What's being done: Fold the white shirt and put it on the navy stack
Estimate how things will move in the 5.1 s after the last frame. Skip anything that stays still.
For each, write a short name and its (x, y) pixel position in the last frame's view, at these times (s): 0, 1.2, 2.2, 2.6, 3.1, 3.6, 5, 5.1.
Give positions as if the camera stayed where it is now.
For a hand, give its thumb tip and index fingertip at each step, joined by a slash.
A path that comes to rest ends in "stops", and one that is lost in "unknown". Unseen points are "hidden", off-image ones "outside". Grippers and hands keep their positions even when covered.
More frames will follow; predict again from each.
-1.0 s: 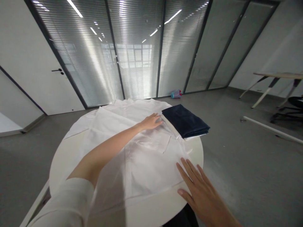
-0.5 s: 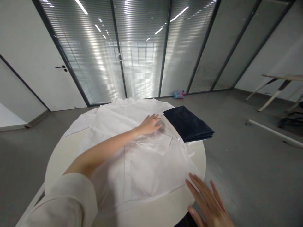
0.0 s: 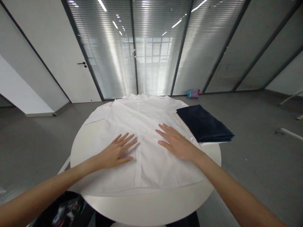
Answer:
left hand: (131, 160)/(138, 143) (147, 177)/(161, 162) (165, 113)/(169, 109) (177, 115)/(174, 112) (174, 112)/(174, 112) (168, 107)/(170, 108) (140, 91)/(135, 82) (133, 91)/(127, 80)

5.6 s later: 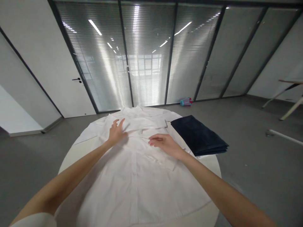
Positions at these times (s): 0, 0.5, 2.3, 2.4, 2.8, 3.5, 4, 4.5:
left hand: (127, 132)/(125, 119) (148, 126)/(147, 112) (98, 152)/(100, 149) unknown
right hand: (152, 139)/(149, 138) (151, 116)/(149, 117) (149, 114)/(153, 112) (146, 117)/(150, 114) (148, 119)/(151, 116) (144, 120)/(147, 117) unknown

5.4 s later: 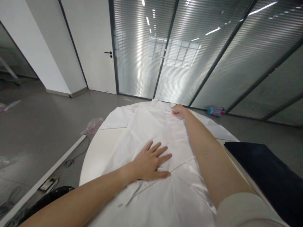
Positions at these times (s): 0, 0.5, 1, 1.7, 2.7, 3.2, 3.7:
white button-up shirt: (168, 163) (165, 163) (164, 162) (164, 162) (179, 180) (181, 180) (171, 174)
left hand: (170, 177)/(173, 155) (170, 177)/(172, 156) (170, 175)/(172, 156) (170, 176)/(172, 156) outside outside outside

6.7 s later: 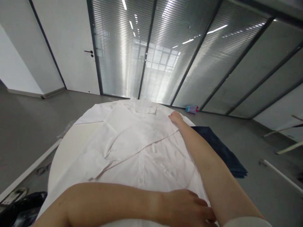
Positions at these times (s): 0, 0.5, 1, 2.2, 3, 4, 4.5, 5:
white button-up shirt: (141, 150) (135, 152) (130, 151) (127, 157) (130, 158) (136, 160) (141, 148) (140, 149)
right hand: (169, 116)/(171, 116) (148, 113)/(150, 110) (144, 115)/(147, 115) (137, 119)/(136, 118) (120, 127)/(117, 125) (48, 217)/(24, 224) (104, 206)/(110, 209) unknown

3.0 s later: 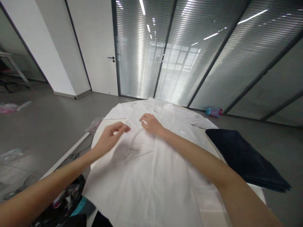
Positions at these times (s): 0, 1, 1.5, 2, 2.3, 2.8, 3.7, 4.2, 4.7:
white button-up shirt: (154, 150) (160, 153) (164, 143) (159, 146) (166, 146) (166, 144) (166, 143) (171, 146) (197, 169)
left hand: (128, 129)/(130, 134) (130, 111)/(126, 111) unknown
right hand: (141, 124)/(139, 123) (97, 183)/(84, 184) (134, 185)/(139, 189) unknown

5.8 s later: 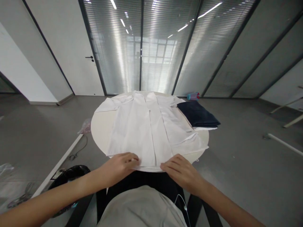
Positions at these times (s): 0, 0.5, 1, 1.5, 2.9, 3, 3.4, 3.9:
white button-up shirt: (151, 129) (149, 120) (148, 121) (146, 124) (147, 120) stops
left hand: (135, 167)/(143, 165) (140, 124)/(137, 127) (132, 130)/(126, 131) (125, 146)/(133, 144) (145, 129)/(146, 122) (144, 130)/(143, 122) (145, 131)/(146, 122) (140, 122)/(142, 120)
right hand: (166, 172)/(160, 168) (157, 123)/(154, 122) (163, 131)/(166, 134) (169, 149)/(162, 142) (147, 130)/(147, 123) (150, 130)/(150, 123) (151, 136)/(151, 126) (153, 125)/(153, 123)

